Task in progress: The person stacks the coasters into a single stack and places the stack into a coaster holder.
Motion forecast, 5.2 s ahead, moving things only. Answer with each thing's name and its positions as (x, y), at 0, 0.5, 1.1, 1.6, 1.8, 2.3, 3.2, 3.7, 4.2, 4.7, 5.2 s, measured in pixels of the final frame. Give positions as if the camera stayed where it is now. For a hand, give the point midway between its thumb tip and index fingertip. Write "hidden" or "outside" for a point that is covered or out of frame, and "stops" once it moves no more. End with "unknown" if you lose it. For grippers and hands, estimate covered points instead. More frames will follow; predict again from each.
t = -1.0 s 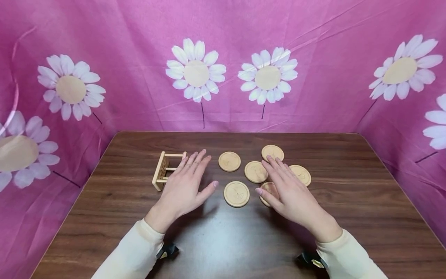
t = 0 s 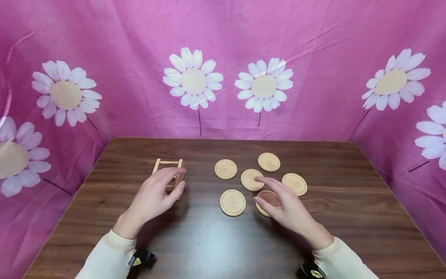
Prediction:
round wooden coaster: (233, 202) (233, 202) (233, 202) (233, 202) (233, 202) (233, 202) (233, 202) (233, 202) (234, 202) (239, 201) (246, 198)
left hand: (187, 179) (174, 176) (161, 173) (158, 172) stops
right hand: (261, 191) (258, 194) (255, 197) (251, 198) (248, 201) (242, 201) (240, 203) (240, 204) (241, 203) (246, 204) (254, 202)

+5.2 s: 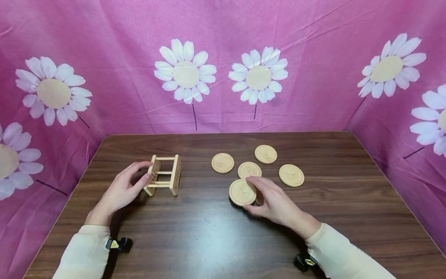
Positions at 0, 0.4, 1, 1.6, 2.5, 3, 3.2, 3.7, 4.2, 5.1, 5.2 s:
round wooden coaster: (242, 192) (247, 193) (258, 193) (265, 194) (267, 194) (267, 194) (267, 194) (268, 194) (267, 194) (264, 195) (264, 195)
right hand: (251, 195) (256, 194) (266, 195) (273, 196) (275, 197) (275, 197) (275, 197) (276, 196) (275, 197) (266, 184) (264, 182)

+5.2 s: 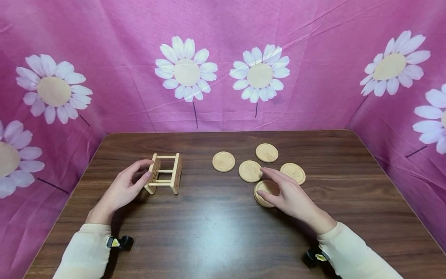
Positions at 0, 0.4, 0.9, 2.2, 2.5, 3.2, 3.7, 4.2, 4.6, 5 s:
right hand: (265, 181) (258, 176) (251, 171) (237, 160) (234, 160) (232, 161) (230, 162) (230, 160) (234, 158) (235, 161)

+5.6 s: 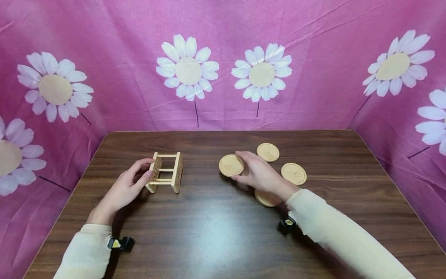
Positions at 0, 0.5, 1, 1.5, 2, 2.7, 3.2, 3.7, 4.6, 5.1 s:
round wooden coaster: (231, 165) (238, 162) (247, 162) (253, 164) (260, 170) (265, 180) (268, 184) (270, 189) stops
right hand: (239, 165) (247, 163) (256, 163) (263, 166) (269, 171) (275, 181) (277, 187) (280, 191) stops

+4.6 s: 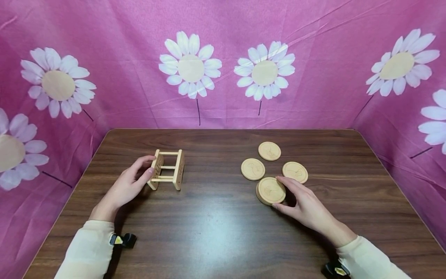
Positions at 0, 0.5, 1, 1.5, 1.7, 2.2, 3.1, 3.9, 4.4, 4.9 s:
right hand: (282, 193) (282, 192) (282, 188) (280, 183) (280, 180) (274, 175) (269, 167) (262, 165) stops

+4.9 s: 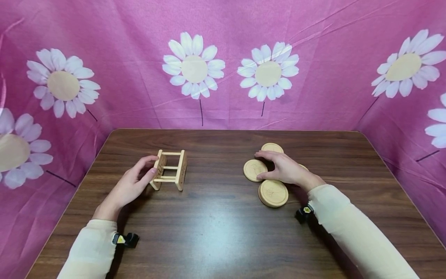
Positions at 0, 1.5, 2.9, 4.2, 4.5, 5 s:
round wooden coaster: (255, 170) (255, 166) (268, 171) (275, 190) stops
right hand: (262, 167) (262, 166) (277, 172) (284, 192) (284, 193) (291, 188)

